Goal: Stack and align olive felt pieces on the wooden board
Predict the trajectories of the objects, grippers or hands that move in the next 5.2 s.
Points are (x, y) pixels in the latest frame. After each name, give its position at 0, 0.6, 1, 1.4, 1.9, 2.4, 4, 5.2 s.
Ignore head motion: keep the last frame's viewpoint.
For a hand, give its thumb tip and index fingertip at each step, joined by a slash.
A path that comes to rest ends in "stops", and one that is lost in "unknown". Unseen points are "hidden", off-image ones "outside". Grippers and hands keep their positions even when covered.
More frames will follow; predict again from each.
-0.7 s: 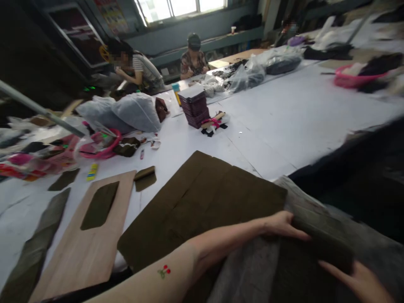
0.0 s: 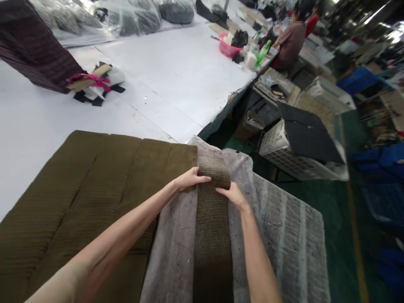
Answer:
long strip of overlapping olive pieces: (213, 226) (213, 231) (213, 230) (213, 228) (217, 228) (216, 231) (143, 221) outside
left hand: (211, 179)/(215, 175) (210, 185)/(213, 179) (211, 187)/(214, 182) (214, 193)/(217, 189) (216, 200)/(220, 194) (220, 210)/(223, 202) (67, 207)/(111, 179) outside
right hand: (216, 189)/(215, 183) (214, 202)/(215, 194) (215, 214)/(215, 203) (216, 231)/(215, 219) (217, 247)/(218, 239) (213, 272)/(213, 261) (155, 265)/(156, 240) outside/(10, 167)

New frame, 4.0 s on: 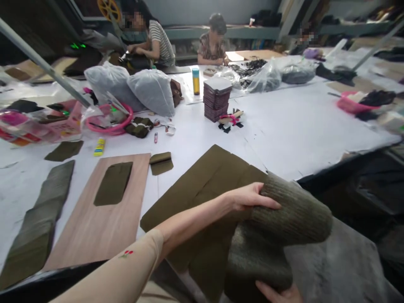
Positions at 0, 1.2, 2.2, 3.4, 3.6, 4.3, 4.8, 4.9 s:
long strip of overlapping olive pieces: (268, 238) (183, 147) (183, 146) stops
small stack of olive felt pieces: (112, 189) (112, 189) (112, 189) (124, 189) (124, 192) stops
left hand: (281, 209)/(287, 201) (181, 129)/(180, 128) (178, 128)/(178, 125) (101, 197)/(107, 195) (96, 187)/(102, 185) (103, 179)/(105, 178) (105, 178)/(109, 169) (106, 179)/(110, 172)
right hand: (259, 284)/(258, 261) (182, 156)/(186, 154) (185, 159)/(189, 152) (114, 191)/(109, 190) (116, 183)/(112, 180) (123, 178)/(123, 172) (122, 178)/(119, 176) (121, 177)/(118, 177)

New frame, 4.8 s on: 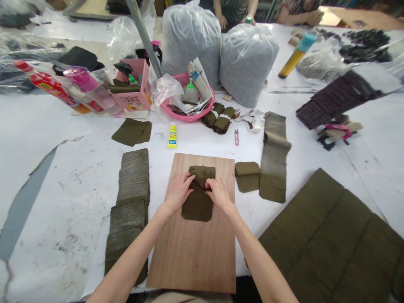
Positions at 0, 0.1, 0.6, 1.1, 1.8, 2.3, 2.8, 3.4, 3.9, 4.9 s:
small stack of olive felt pieces: (198, 200) (198, 201) (198, 202) (201, 197) (204, 229) (198, 249) (182, 277) (181, 290) (174, 279) (177, 284)
left hand: (192, 189)/(196, 178) (192, 189)/(197, 182) (192, 191)/(193, 189) (199, 196)/(198, 194) (203, 219)/(203, 214) (200, 245)/(201, 233) (182, 275)/(188, 254) (174, 290)/(179, 269) (168, 286)/(179, 267) (173, 293)/(181, 265)
right hand: (208, 191)/(208, 190) (209, 191)/(208, 191) (206, 193)/(206, 190) (207, 192)/(207, 186) (211, 218)/(206, 212) (208, 246)/(205, 236) (194, 275)/(194, 257) (183, 288)/(188, 266) (184, 284)/(188, 266) (186, 286)/(187, 266)

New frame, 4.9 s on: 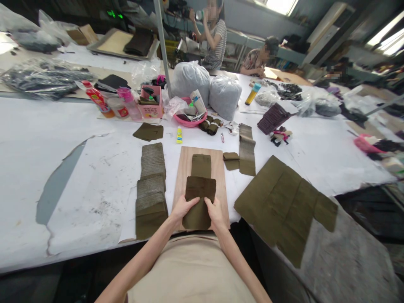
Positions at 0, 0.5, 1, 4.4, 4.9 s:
left hand: (200, 198)/(200, 194) (200, 198)/(200, 195) (199, 198)/(199, 193) (183, 189)/(193, 191) (199, 187)/(212, 187)

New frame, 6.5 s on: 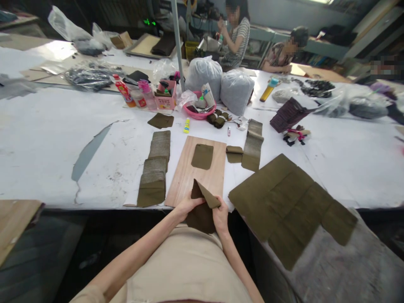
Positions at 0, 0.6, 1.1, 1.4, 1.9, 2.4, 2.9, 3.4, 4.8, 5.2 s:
small stack of olive felt pieces: (204, 207) (209, 202) (209, 206) (206, 195) (201, 187) (200, 190) (200, 191) (200, 193) (201, 190) (201, 190)
left hand: (207, 198)/(206, 194) (210, 196)/(210, 192) (211, 198)/(209, 193) (208, 190)/(206, 184) (195, 184)/(193, 172) (190, 198)/(194, 194) (191, 204)/(195, 201) (189, 208)/(195, 205) (194, 192)/(196, 186) (194, 192)/(195, 186)
right hand: (210, 198)/(209, 196) (216, 195)/(213, 191) (216, 197)/(214, 192) (211, 192)/(215, 183) (210, 187)/(216, 180) (203, 201)/(200, 196) (204, 202)/(199, 199) (204, 201)/(200, 199) (206, 192)/(207, 192) (207, 190)/(207, 192)

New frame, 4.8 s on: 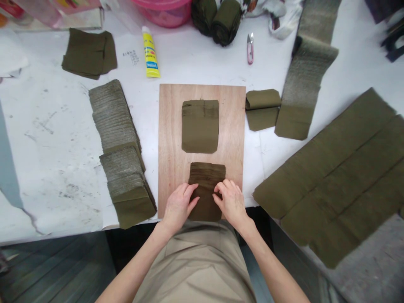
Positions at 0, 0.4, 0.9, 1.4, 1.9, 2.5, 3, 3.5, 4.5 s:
left hand: (197, 197)/(197, 186) (196, 197)/(196, 187) (194, 200)/(194, 194) (194, 191)/(193, 186) (195, 191)/(192, 192) (195, 187)/(191, 190) stops
right hand: (216, 192)/(217, 194) (216, 189)/(217, 193) (215, 189)/(218, 192) (216, 189)/(217, 185) (217, 190)/(218, 191) (219, 188)/(219, 187) stops

